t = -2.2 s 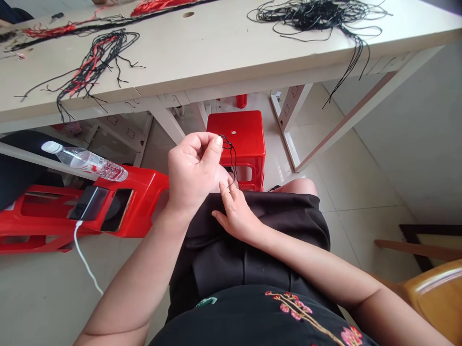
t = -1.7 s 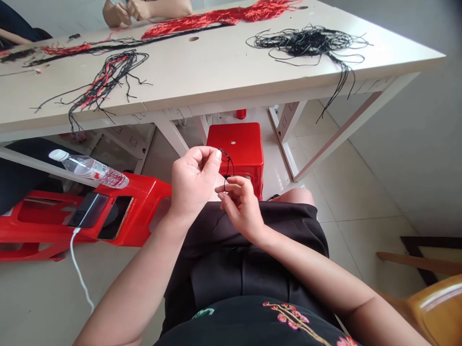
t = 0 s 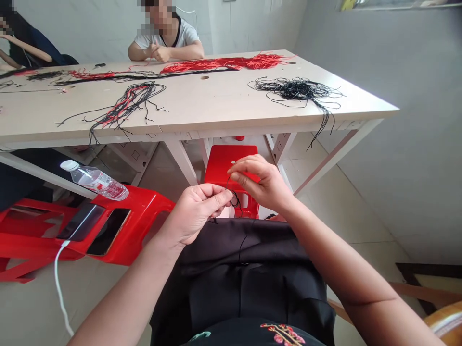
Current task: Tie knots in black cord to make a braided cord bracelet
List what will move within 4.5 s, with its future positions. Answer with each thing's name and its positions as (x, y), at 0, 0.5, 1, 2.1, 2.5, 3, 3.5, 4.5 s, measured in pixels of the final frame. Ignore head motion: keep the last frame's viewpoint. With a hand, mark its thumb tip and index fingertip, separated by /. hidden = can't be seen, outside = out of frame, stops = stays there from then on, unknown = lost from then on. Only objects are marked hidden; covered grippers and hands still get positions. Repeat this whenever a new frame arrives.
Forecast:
black knotted cord bracelet: (235, 199) (231, 199) (235, 202) (228, 200) (227, 204) (228, 208) (233, 209) (227, 213)
left hand: (235, 194)/(231, 198) (230, 196)/(227, 201) (234, 208)/(232, 213) (230, 201)/(226, 211) (228, 205)/(225, 217) (230, 204)/(224, 216) (235, 205)/(233, 212) (239, 215)/(238, 219)
right hand: (238, 175)/(237, 181) (244, 192)/(243, 199) (266, 171)/(258, 175) (228, 218)/(238, 199) (235, 208)/(234, 211) (236, 210)/(236, 212) (241, 211)/(235, 212) (237, 217)/(233, 222)

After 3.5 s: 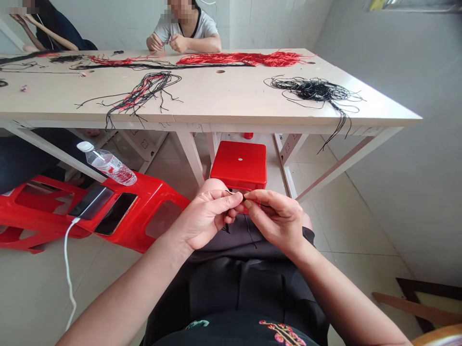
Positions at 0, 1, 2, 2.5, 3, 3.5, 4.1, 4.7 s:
black knotted cord bracelet: (241, 200) (235, 203) (243, 210) (247, 200) (240, 205) (241, 204) (241, 201) (247, 200)
left hand: (244, 195)/(241, 202) (247, 205)/(245, 210) (246, 213)/(240, 222) (244, 204)/(242, 211) (246, 193)/(248, 197) (248, 191)/(250, 202) (248, 188)/(241, 198) (247, 202)/(246, 206)
right hand: (249, 202)/(243, 202) (244, 208)/(240, 212) (248, 208)/(235, 195) (256, 200)/(253, 193) (247, 204)/(250, 204) (248, 204)/(247, 203) (248, 200)/(245, 206) (252, 201)/(253, 209)

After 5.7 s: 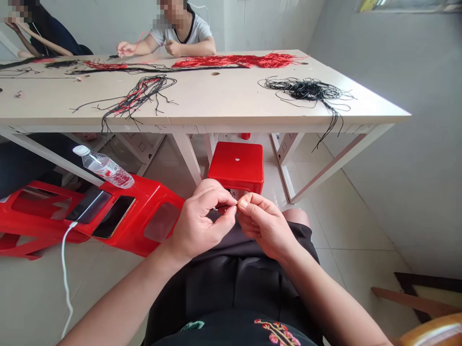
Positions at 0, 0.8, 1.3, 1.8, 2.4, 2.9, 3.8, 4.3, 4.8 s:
black knotted cord bracelet: (235, 205) (240, 211) (240, 208) (242, 208) (240, 214) (241, 205) (240, 207) (239, 208) (233, 212)
left hand: (230, 211)/(235, 207) (238, 214)/(236, 207) (237, 206)/(234, 198) (240, 211)/(239, 198) (238, 215)/(238, 222) (226, 205)/(228, 197) (236, 205)/(234, 209) (237, 207)/(234, 211) (229, 212)/(230, 218)
right hand: (239, 200)/(244, 211) (243, 218)/(239, 199) (245, 214)/(242, 211) (245, 206)/(247, 216) (243, 210)/(244, 218) (255, 199)/(260, 206) (245, 208)/(244, 207) (248, 207)/(244, 210) (239, 212)/(235, 219)

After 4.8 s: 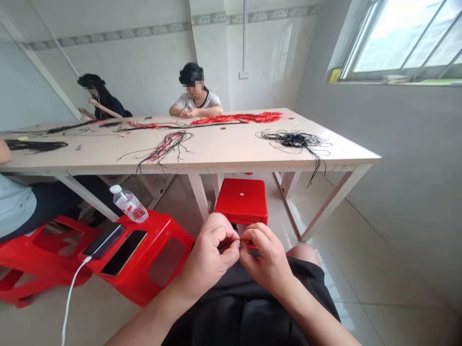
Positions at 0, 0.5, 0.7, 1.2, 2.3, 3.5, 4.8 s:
black knotted cord bracelet: (240, 241) (242, 243) (241, 235) (243, 240) (251, 239) (252, 237) (247, 238)
left hand: (238, 241)/(238, 246) (235, 235)/(236, 239) (233, 231)/(234, 232) (239, 241)/(240, 241) (249, 243)/(249, 242) (251, 241)/(245, 222) (246, 238)/(243, 226)
right hand: (246, 241)/(243, 247) (251, 237)/(252, 244) (253, 234)/(251, 243) (249, 241)/(245, 246) (259, 238)/(253, 242) (258, 239)/(255, 242) (256, 239)/(255, 247)

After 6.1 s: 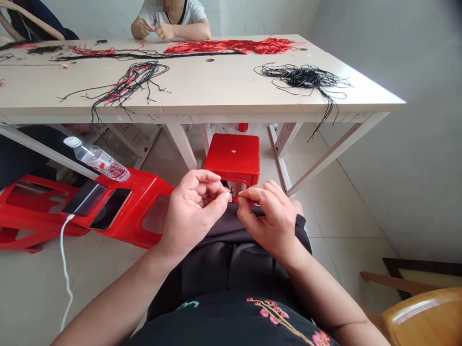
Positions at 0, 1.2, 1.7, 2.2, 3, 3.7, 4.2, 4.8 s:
black knotted cord bracelet: (233, 194) (238, 201) (235, 195) (239, 201) (236, 200) (232, 205) stops
left hand: (232, 195)/(220, 183) (236, 201)/(227, 187) (234, 201)/(226, 181) (237, 201)/(227, 194) (233, 203)/(230, 195) (230, 206)/(234, 184) (229, 201)/(224, 186) (233, 209)/(238, 191)
right hand: (246, 196)/(241, 203) (251, 198)/(247, 210) (243, 194)/(240, 205) (248, 200)/(246, 212) (242, 198)/(242, 209) (239, 200)/(239, 213) (241, 201)/(234, 193) (237, 204)/(236, 208)

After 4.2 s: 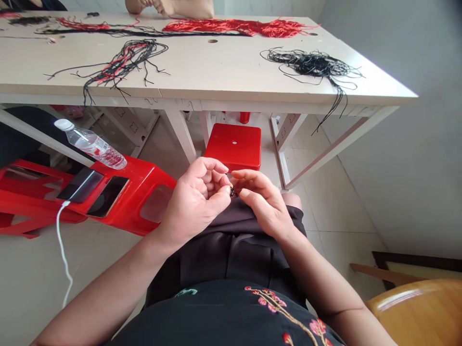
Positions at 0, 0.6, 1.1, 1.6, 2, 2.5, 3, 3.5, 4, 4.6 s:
black knotted cord bracelet: (233, 192) (233, 193) (233, 196) (238, 200) (242, 192) (238, 195) (237, 197) (238, 195) (239, 192) hidden
left hand: (230, 191)/(226, 175) (234, 199)/(240, 181) (228, 202)/(237, 187) (229, 205)/(228, 210) (235, 197)/(235, 190) (235, 197)/(234, 187) (233, 201)/(238, 191) (228, 201)/(247, 198) (245, 201)/(247, 187) (234, 196)/(253, 195)
right hand: (243, 192)/(236, 182) (238, 194)/(238, 198) (242, 194)/(242, 200) (244, 196)/(248, 205) (250, 192)/(250, 185) (241, 199)/(243, 197) (244, 194)/(239, 197) (241, 197)/(238, 201) (254, 186)/(252, 185) (245, 188)/(249, 188)

